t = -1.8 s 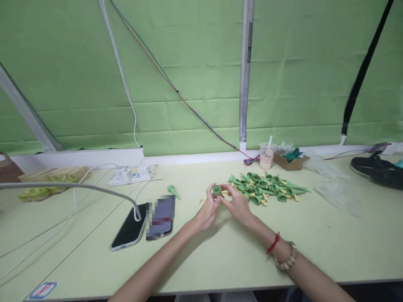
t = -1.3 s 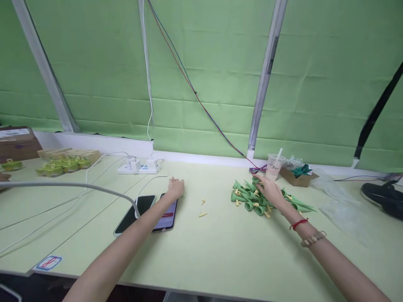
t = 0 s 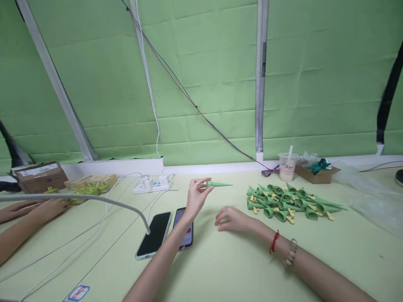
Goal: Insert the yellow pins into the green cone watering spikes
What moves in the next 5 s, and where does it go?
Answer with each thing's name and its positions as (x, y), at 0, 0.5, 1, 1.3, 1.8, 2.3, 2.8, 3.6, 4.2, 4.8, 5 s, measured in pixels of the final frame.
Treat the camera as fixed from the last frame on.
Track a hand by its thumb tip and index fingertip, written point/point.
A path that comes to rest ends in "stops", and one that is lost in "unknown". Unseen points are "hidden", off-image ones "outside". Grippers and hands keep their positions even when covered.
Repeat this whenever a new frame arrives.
green cone watering spike: (217, 185) (214, 201) (237, 211) (238, 213) (240, 207) (232, 213) (237, 214) (237, 210) (236, 204) (237, 214) (238, 211)
yellow plastic valve piece: hidden (238, 206) (241, 211) (244, 207) (242, 204) (247, 201) (243, 206) (242, 207) (242, 213) stops
thin yellow pin: (223, 224) (238, 210) hidden hidden hidden (239, 209) stops
left hand: (213, 186)/(211, 179) (206, 184)/(209, 191) (226, 198)/(234, 205) (227, 199)/(236, 204) (233, 205)/(233, 200) (231, 202)/(237, 199) (239, 210)/(239, 199) (239, 209)/(236, 195) (237, 211)/(238, 198) (241, 214)/(239, 202) (241, 215)/(240, 202)
right hand: (217, 228)/(215, 225) (237, 205)/(236, 204) (242, 205)/(246, 208) (243, 204)/(243, 204) (245, 202)/(244, 204) (248, 198)/(245, 200) (245, 204)/(242, 204) (245, 206)/(242, 205) (242, 209)/(240, 212) (245, 212)/(243, 214) (245, 211)/(244, 215)

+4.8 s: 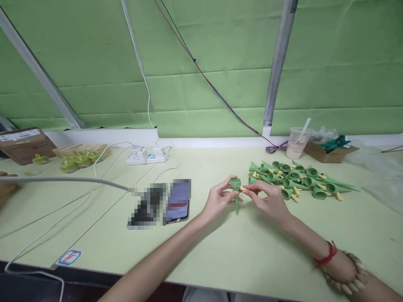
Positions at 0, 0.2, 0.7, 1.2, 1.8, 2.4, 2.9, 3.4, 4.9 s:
green cone watering spike: (236, 191) (237, 189) (236, 187) (234, 195) (235, 195) (236, 186) (237, 191) (244, 189) (237, 189)
yellow plastic valve piece: (243, 190) (243, 190) (244, 190) (242, 187) (243, 190) (242, 192) (245, 186) (252, 194) (244, 183)
left hand: (241, 192)/(239, 178) (241, 193)/(240, 179) (241, 192)/(240, 179) (238, 186)/(242, 186) (242, 194)/(246, 189) (242, 199)/(239, 178) (244, 197)/(238, 174) (245, 202)/(246, 180) (243, 190)/(236, 171)
right hand: (245, 190)/(243, 191) (245, 188)/(244, 193) (243, 187)/(246, 196) (245, 188)/(241, 184) (247, 191)/(243, 191) (245, 187)/(246, 197) (243, 188)/(243, 191) (246, 182)/(253, 199) (247, 184)/(246, 191)

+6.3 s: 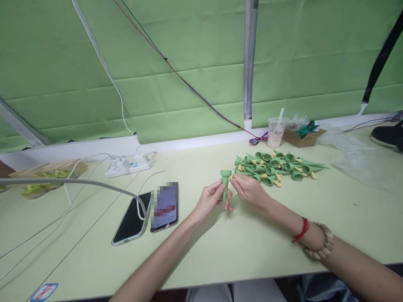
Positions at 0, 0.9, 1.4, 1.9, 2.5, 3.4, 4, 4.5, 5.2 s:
green cone watering spike: (225, 184) (224, 188) (223, 185) (224, 185) (229, 184) (226, 178) (207, 171) (210, 172) (212, 169)
yellow plastic valve piece: (231, 178) (231, 182) (229, 179) (230, 181) (236, 187) (230, 183) (213, 170) (216, 173) (218, 171)
thin yellow pin: hidden hidden hidden hidden hidden hidden (221, 184) (225, 177) (231, 174)
left hand: (227, 184)/(234, 184) (230, 191)/(233, 197) (229, 188)/(229, 195) (230, 188)/(230, 199) (233, 195)/(232, 204) (224, 187)/(229, 194) (211, 178)/(212, 178) (214, 178)/(217, 179) (214, 179)/(218, 180)
right hand: (231, 180)/(236, 190) (232, 182)/(233, 189) (229, 179)/(232, 186) (229, 183)/(233, 188) (229, 178)/(241, 191) (233, 173)/(229, 192) (225, 189)/(217, 186) (226, 179)/(222, 177) (232, 175)/(226, 171)

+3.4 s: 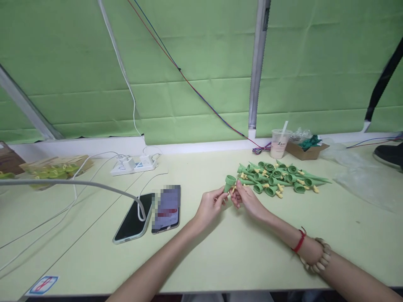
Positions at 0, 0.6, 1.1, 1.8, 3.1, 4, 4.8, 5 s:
green cone watering spike: (229, 184) (211, 176) (214, 177) (216, 175) (225, 183) (226, 183) (223, 181) (225, 184)
yellow plastic valve piece: (234, 190) (217, 176) (220, 178) (222, 176) (230, 188) (230, 188) (229, 184) (230, 187)
thin yellow pin: hidden (224, 190) (228, 183) (235, 180) (233, 189) stops
left hand: (228, 193)/(231, 200) (215, 183)/(216, 184) (218, 183)/(221, 185) (218, 184)/(221, 185) (222, 189)/(226, 193) (223, 190)/(225, 194) (225, 190)/(226, 196) (227, 193)/(228, 201)
right hand: (237, 179)/(232, 198) (228, 195)/(219, 192) (229, 185)/(225, 183) (236, 182)/(230, 178) (235, 182)/(233, 201) (233, 180)/(235, 195) (234, 183)/(234, 191) (234, 183)/(237, 196)

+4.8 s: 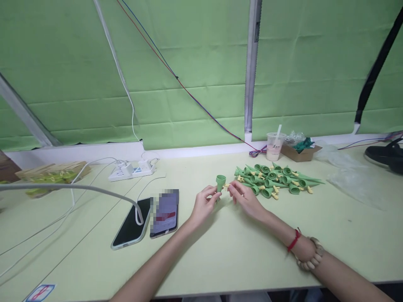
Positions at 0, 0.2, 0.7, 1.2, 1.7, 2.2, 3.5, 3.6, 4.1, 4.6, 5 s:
green cone watering spike: (220, 184) (222, 187) (223, 190) (221, 201) (224, 198) (220, 194) (225, 196) (226, 195) hidden hidden hidden
yellow plastic valve piece: (225, 187) (227, 190) (228, 191) (227, 196) (230, 194) (227, 197) hidden hidden hidden hidden hidden
thin yellow pin: (229, 187) (230, 190) (231, 191) (229, 196) (233, 195) (229, 198) hidden hidden hidden hidden hidden
left hand: (222, 193)/(223, 199) (224, 196)/(225, 204) (227, 193)/(229, 199) (230, 200)/(230, 202) (233, 200)/(232, 200) (230, 199)/(227, 203) (219, 199)/(224, 198) (220, 199)/(224, 197) (210, 189)/(210, 178) (213, 192)/(215, 182) (216, 194)/(220, 185)
right hand: (230, 186)/(230, 194) (231, 186)/(234, 198) (231, 185)/(234, 200) (229, 193)/(231, 202) (230, 187)/(238, 203) (229, 191)/(233, 204) (232, 188)/(227, 194) (229, 192)/(224, 184) (264, 167)/(261, 160) (257, 172)/(256, 168) (257, 193)/(252, 185)

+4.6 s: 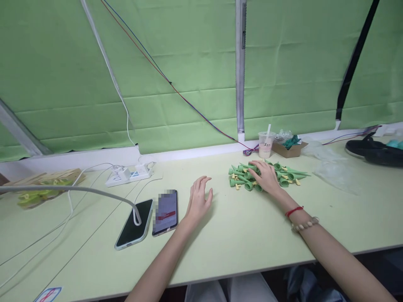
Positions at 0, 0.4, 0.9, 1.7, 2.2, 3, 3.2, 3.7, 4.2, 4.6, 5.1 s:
green cone watering spike: hidden hidden (243, 168) (217, 185) (216, 190) stops
left hand: (210, 190)/(212, 180) (213, 192)/(216, 183) (217, 192)/(218, 183) (221, 189)/(224, 194) (221, 191)/(225, 198) (221, 192)/(225, 198) (221, 190)/(226, 195) (218, 190)/(221, 199) stops
right hand: (250, 169)/(249, 166) (251, 189)/(246, 181) (243, 172)/(241, 165) (225, 188)/(226, 190) (222, 192)/(228, 195) (222, 190)/(228, 195) (221, 192)/(225, 195) (221, 192)/(223, 192) (222, 191)/(222, 190) stops

